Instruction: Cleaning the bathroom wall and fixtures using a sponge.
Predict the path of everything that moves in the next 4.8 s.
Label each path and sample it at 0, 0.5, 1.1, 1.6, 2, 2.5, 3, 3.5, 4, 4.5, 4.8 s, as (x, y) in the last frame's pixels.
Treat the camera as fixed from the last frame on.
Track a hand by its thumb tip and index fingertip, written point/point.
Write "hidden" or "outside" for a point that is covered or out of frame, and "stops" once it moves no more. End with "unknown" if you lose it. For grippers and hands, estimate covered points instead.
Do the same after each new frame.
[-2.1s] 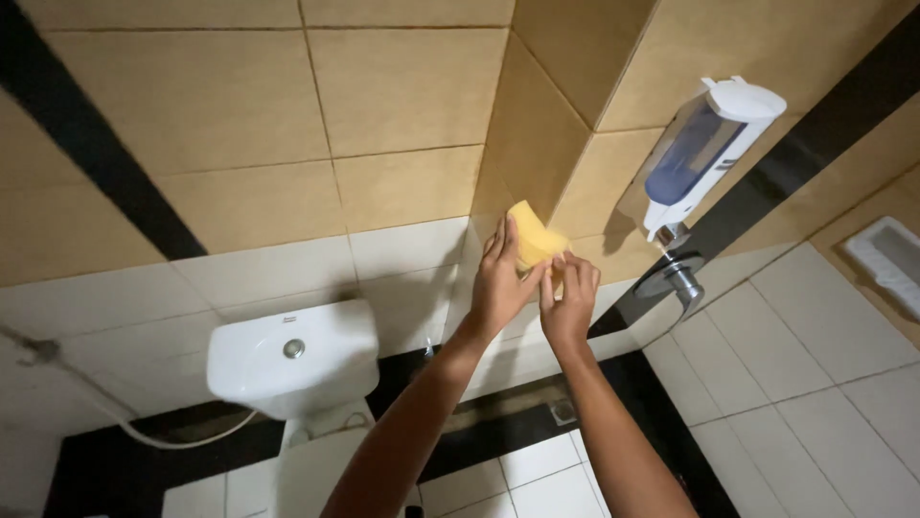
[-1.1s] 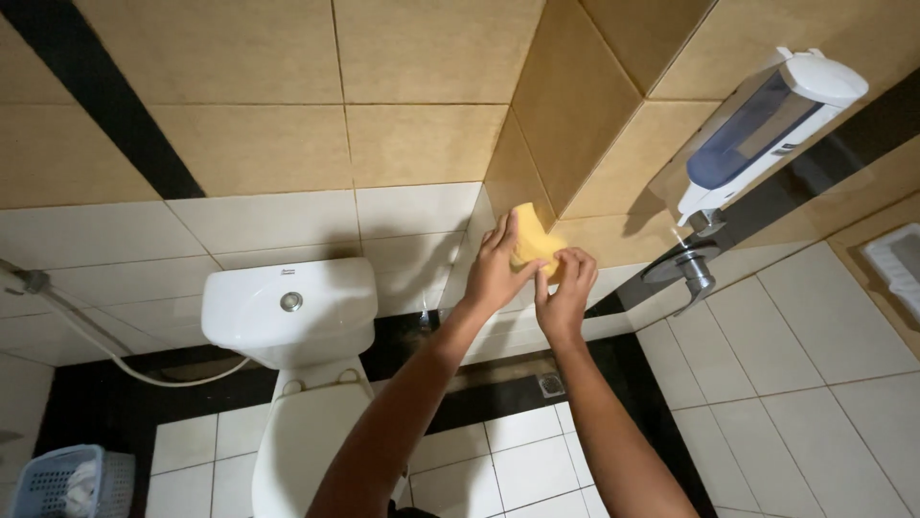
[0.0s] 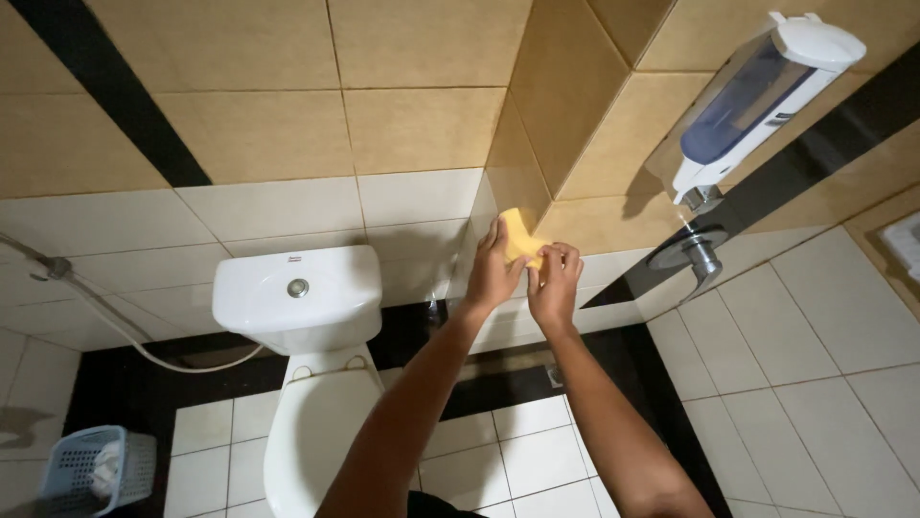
yellow sponge: (523, 243) (587, 165) (562, 229) (627, 185) (568, 209) (558, 214) (535, 234) (555, 151) (537, 203) (526, 227) (518, 236)
left hand: (529, 262)/(505, 220) (585, 182)/(554, 125) (561, 246)/(537, 207) unknown
right hand: (528, 269)/(539, 254) (590, 200)/(618, 177) (573, 261)/(583, 239) (615, 189)/(658, 164) (591, 245)/(598, 225) (566, 245)/(584, 223) (544, 262)/(554, 241) (560, 187)/(581, 160) (540, 239)/(552, 221) (525, 261)/(540, 238) (520, 267)/(533, 243)

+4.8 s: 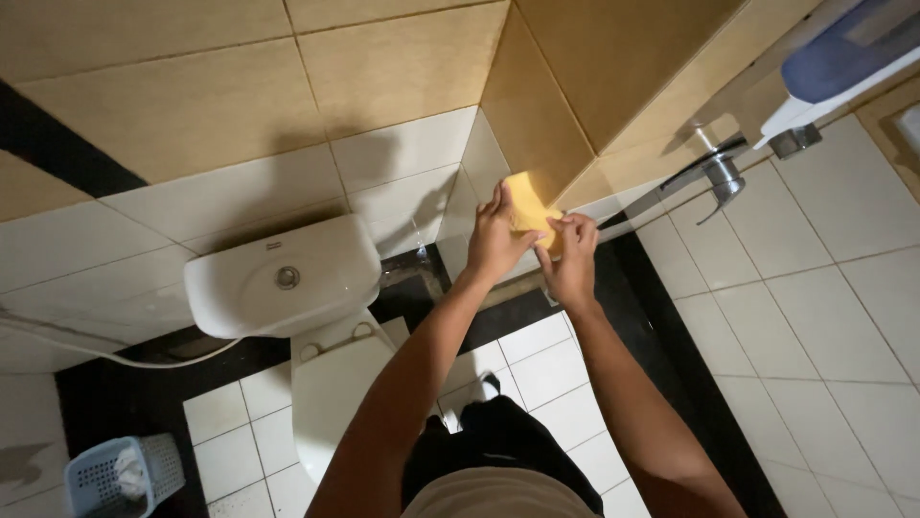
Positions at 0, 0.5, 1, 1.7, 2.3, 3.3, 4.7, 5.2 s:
yellow sponge: (530, 210) (552, 211) (559, 208) (565, 240) (546, 275) (534, 291) (531, 290) (534, 283)
left hand: (545, 239)/(508, 183) (567, 237)/(528, 184) (572, 230)/(528, 187) (574, 256)/(542, 219) (552, 286)/(523, 256) (543, 306)/(517, 272) (544, 322)/(513, 266) (546, 308)/(519, 259)
right hand: (536, 245)/(550, 220) (558, 240)/(572, 228) (573, 234)/(585, 217) (573, 257)/(583, 245) (552, 290)/(559, 282) (540, 305)/(544, 301) (538, 319)/(540, 305) (538, 310)/(539, 301)

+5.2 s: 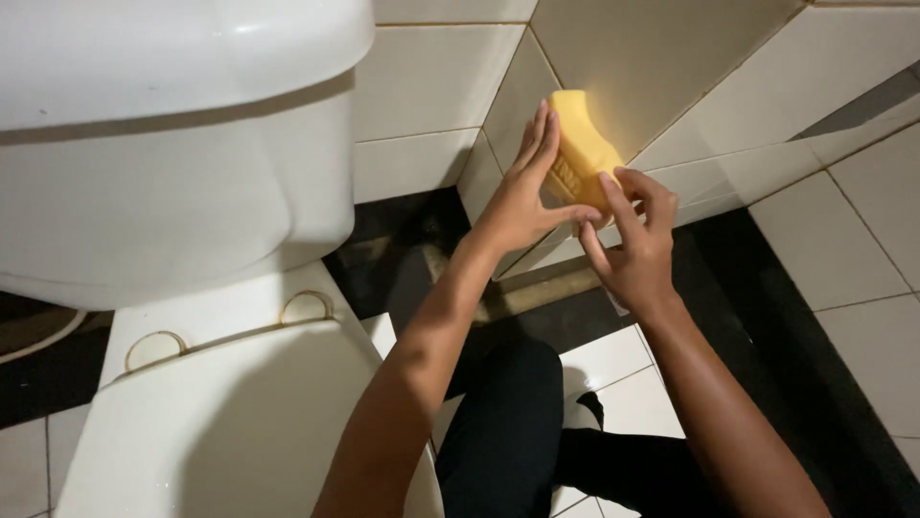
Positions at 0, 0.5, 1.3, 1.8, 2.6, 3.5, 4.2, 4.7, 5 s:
yellow sponge: (584, 154) (560, 186) (540, 192) (550, 204) (539, 207) (558, 62) (561, 86) (512, 185) (521, 113)
left hand: (597, 219)/(557, 113) (571, 242)/(541, 157) (550, 236)/(506, 156) (556, 241)/(520, 167) (563, 263)/(495, 164) (573, 108)/(532, 43) (567, 150)/(526, 70) (522, 229)/(491, 166) (532, 167)/(497, 87)
right hand: (585, 213)/(599, 172) (572, 243)/(575, 211) (566, 239)/(566, 220) (573, 245)/(580, 233) (556, 253)/(558, 221) (571, 199)/(639, 138) (564, 205)/(630, 143) (569, 203)/(627, 145) (579, 201)/(630, 143)

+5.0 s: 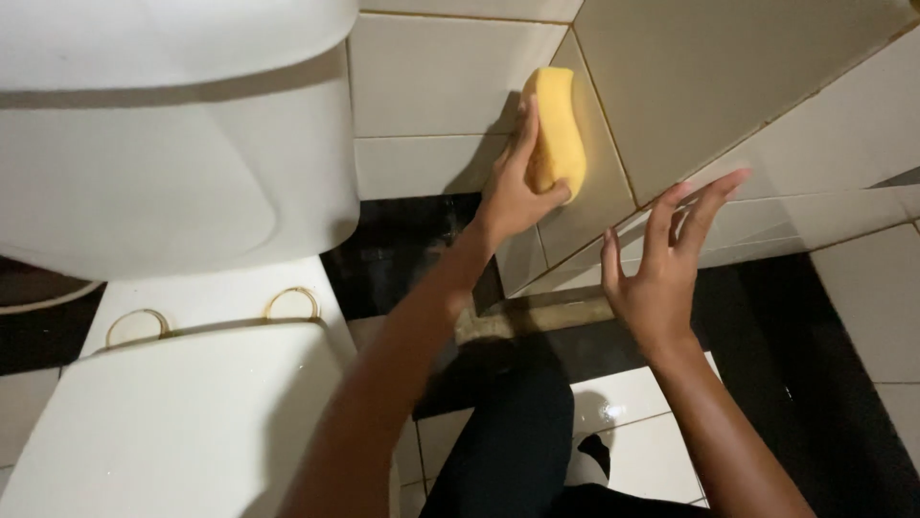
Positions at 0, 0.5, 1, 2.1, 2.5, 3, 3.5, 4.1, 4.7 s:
yellow sponge: (556, 134) (514, 220) (565, 171) (523, 170) (485, 233) (509, 204) (487, 241) (488, 212) (499, 200)
left hand: (562, 190)/(534, 106) (523, 251)/(505, 209) (582, 212)/(555, 164) (527, 192)/(504, 154) (494, 239)/(474, 218) (514, 217)/(493, 190) (494, 248)/(474, 229) (493, 219)/(477, 203) (515, 223)/(493, 198)
right hand: (612, 231)/(676, 175) (612, 233)/(670, 179) (613, 226)/(670, 174) (611, 214)/(654, 153) (613, 213)/(652, 152) (615, 217)/(649, 153) (617, 210)/(654, 147) (631, 205)/(671, 141) (629, 207)/(674, 140)

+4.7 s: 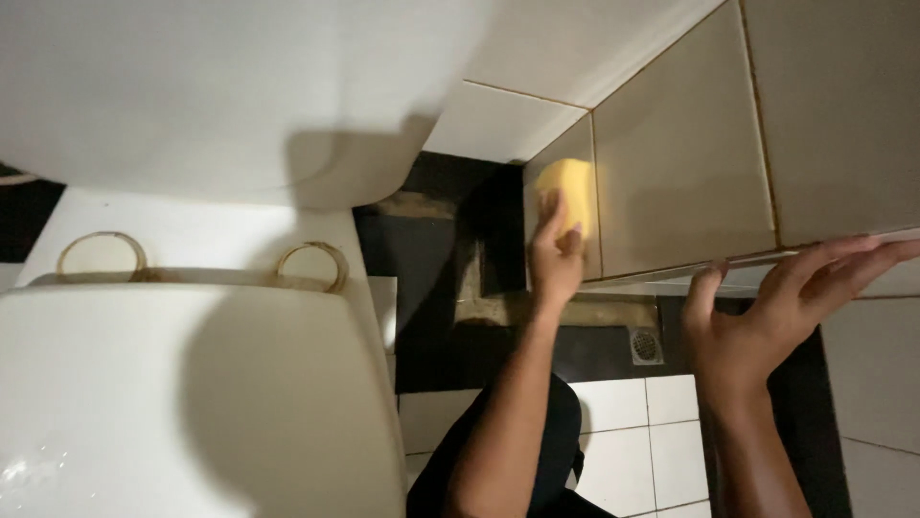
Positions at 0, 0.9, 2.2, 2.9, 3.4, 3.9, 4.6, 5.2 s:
yellow sponge: (568, 199) (584, 217) (840, 112) hidden hidden hidden hidden hidden
left hand: (577, 230)/(562, 194) (591, 230)/(575, 196) (807, 136)/(764, 69) unknown
right hand: (735, 271)/(863, 232) (714, 288)/(835, 246) (774, 212)/(804, 180) unknown

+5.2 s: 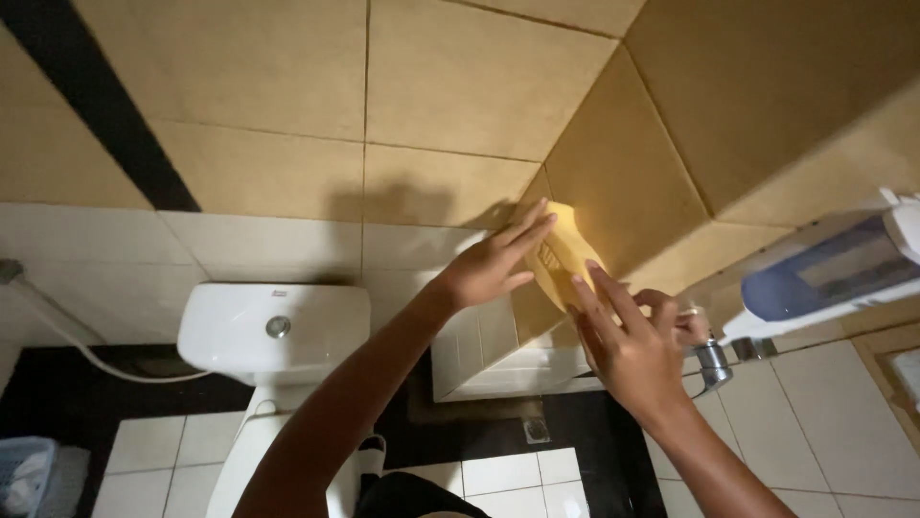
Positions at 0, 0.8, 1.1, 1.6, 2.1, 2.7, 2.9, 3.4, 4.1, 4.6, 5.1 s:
yellow sponge: (565, 258) (580, 215) (585, 218) (602, 218) (607, 243) (617, 196) (604, 182) (605, 157) (619, 159) (616, 168) (606, 178)
left hand: (529, 276)/(559, 213) (546, 227)/(567, 185) (553, 206)/(565, 199) (567, 186)/(582, 201) (568, 246)/(593, 209) (566, 205)/(605, 153) (559, 184)/(599, 142) (573, 147)/(604, 116) (599, 142)/(612, 124) (598, 149)/(620, 128) (589, 167)/(617, 135)
right hand: (585, 312)/(575, 280) (592, 260)/(593, 226) (579, 277)/(601, 216) (609, 266)/(603, 226) (642, 291)/(631, 252) (650, 231)/(645, 199) (631, 206)/(628, 185) (613, 186)/(617, 167) (628, 193)/(631, 180) (629, 205)/(628, 191) (619, 210)/(612, 194)

